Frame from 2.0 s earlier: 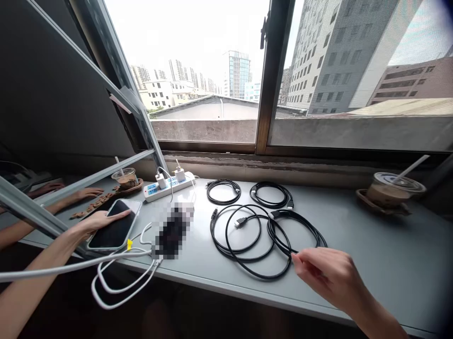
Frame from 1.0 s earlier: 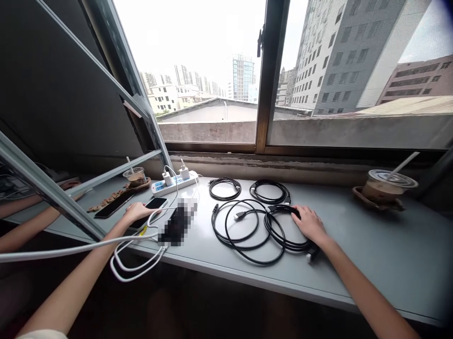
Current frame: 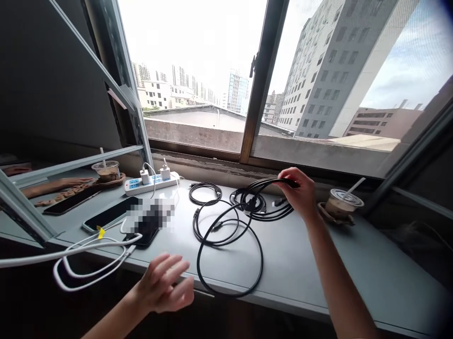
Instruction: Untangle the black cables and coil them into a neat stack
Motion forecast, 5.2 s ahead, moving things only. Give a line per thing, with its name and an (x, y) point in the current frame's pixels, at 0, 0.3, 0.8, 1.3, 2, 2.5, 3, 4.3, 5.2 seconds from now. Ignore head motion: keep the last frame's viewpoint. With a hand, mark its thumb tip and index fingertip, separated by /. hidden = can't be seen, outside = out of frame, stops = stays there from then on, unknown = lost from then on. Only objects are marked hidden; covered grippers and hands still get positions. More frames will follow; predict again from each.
long black HDMI cable: (255, 209) (273, 189) (290, 167) (264, 182) (259, 185) (273, 173) (265, 165) (256, 171) (242, 166)
left hand: (183, 279)/(180, 275) (230, 221)/(225, 208) (271, 187)/(259, 198) (232, 138)/(232, 151) (226, 140)/(221, 159) (252, 164)/(237, 177) (255, 154)/(239, 171) (255, 143)/(258, 146) (222, 137)/(225, 142)
right hand: (274, 181)/(280, 182) (282, 156)/(287, 156) (297, 147)/(301, 148) (278, 195)/(267, 168) (267, 188)/(264, 191) (300, 145)/(296, 149) (291, 143)/(282, 148) (246, 180)/(257, 195) (277, 168)/(270, 177)

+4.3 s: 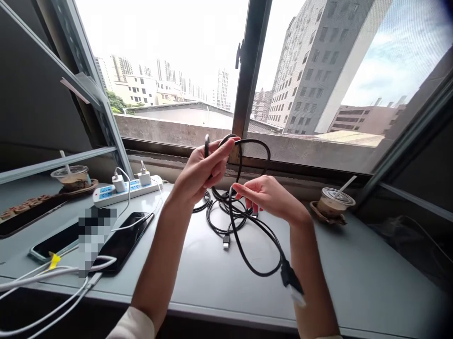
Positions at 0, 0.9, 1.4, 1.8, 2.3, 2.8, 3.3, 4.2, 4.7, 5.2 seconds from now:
long black HDMI cable: (241, 188) (228, 179) (229, 175) (231, 175) (236, 174) (244, 179) (255, 188) (253, 186) (275, 184) (256, 186)
left hand: (241, 145)/(245, 147) (202, 136)/(207, 143) (210, 132)/(216, 140) (234, 148)/(234, 149) (266, 166)/(258, 148) (264, 166)/(268, 165) (232, 139)/(250, 172) (228, 141)/(236, 144) (288, 206)/(273, 208) (262, 163)/(260, 178)
right hand: (232, 189)/(246, 205) (268, 174)/(261, 183) (281, 219)/(270, 215) (262, 212)/(255, 204) (237, 193)/(238, 195) (255, 181)/(253, 189) (305, 142)/(287, 147) (277, 161)/(264, 165) (293, 145)/(268, 144) (267, 157)/(263, 148)

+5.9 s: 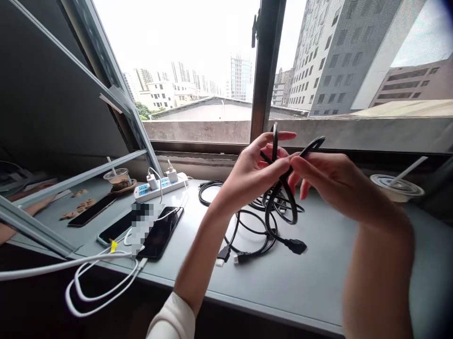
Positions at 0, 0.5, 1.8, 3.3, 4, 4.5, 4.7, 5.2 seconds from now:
long black HDMI cable: (283, 184) (293, 176) (280, 167) (288, 163) (277, 167) (275, 173) (262, 175) (281, 175)
left hand: (295, 159)/(300, 134) (296, 165)/(294, 128) (327, 188)/(329, 149) (249, 132)/(250, 136) (228, 129)/(224, 149) (261, 137)/(252, 131) (269, 143)/(268, 130) (256, 140)/(257, 113)
right hand: (291, 167)/(289, 188) (334, 122)/(325, 144) (309, 135)/(313, 173) (404, 121)/(386, 118) (427, 118)/(404, 113) (349, 128)/(315, 140) (277, 155)/(278, 152) (305, 159)/(304, 165)

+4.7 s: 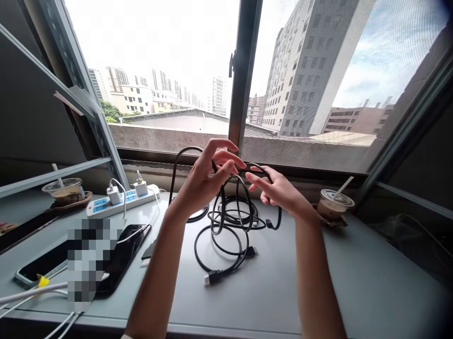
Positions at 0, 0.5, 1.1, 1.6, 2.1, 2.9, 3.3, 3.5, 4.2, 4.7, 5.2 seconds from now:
long black HDMI cable: (234, 193) (250, 193) (284, 173) (263, 186) (249, 184) (226, 185) (224, 185) (223, 182) (224, 176) (227, 205) (240, 210)
left hand: (238, 166)/(238, 155) (226, 164)/(226, 142) (259, 236)/(258, 226) (254, 191)/(245, 167) (241, 161)/(231, 187) (208, 135)/(198, 168) (205, 140)/(205, 162) (195, 139)/(198, 159) (158, 133)/(168, 149) (215, 156)/(200, 177) (250, 174)/(230, 194)
right hand: (247, 175)/(249, 171) (271, 178)/(271, 183) (318, 148)/(309, 145) (321, 150)/(304, 158) (279, 154)/(266, 161) (220, 212)/(217, 193) (240, 180)/(238, 182) (261, 164)/(256, 165) (300, 158)/(298, 155) (268, 178)/(262, 178) (271, 169)/(282, 146)

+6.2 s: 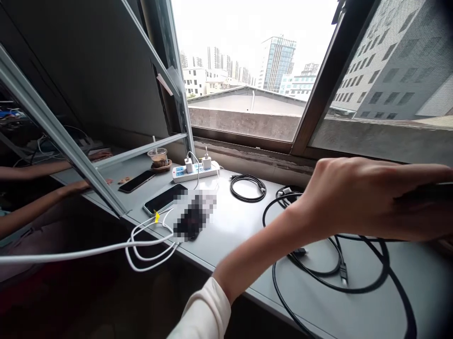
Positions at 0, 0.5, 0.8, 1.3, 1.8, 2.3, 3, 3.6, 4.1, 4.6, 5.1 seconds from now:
long black HDMI cable: (354, 245) (384, 222) (400, 210) outside outside outside (426, 199) (401, 208) (445, 222) (396, 200) (413, 206)
short black HDMI cable: (315, 247) (315, 247) (315, 247) (315, 247) (315, 247) (315, 247) (315, 247) (372, 289) (361, 309) (374, 324) (374, 324)
left hand: outside/(399, 201) (255, 326)/(267, 336) unknown

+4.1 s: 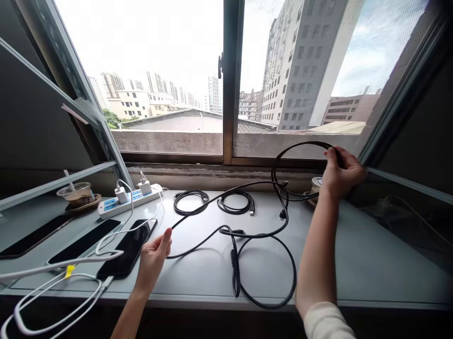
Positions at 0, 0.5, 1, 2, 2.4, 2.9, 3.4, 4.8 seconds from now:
long black HDMI cable: (276, 193) (260, 187) (255, 189) (267, 191) (275, 201) (260, 208) (221, 218) (244, 173)
short black HDMI cable: (262, 268) (259, 273) (259, 273) (255, 275) (233, 287) (230, 301) stops
left hand: (172, 230)/(162, 253) (192, 226)/(189, 223) (256, 194)/(263, 191) (177, 228)/(178, 226) (160, 225)/(159, 231) (183, 196)/(182, 205) (196, 209)/(197, 212) (213, 196)/(196, 221)
right hand: (332, 149)/(333, 146) (300, 138)/(302, 134) (276, 141)/(277, 136) (307, 151)/(309, 148) (327, 154)/(332, 152) (289, 173)/(274, 176) (221, 229)/(227, 241) (266, 145)/(264, 142)

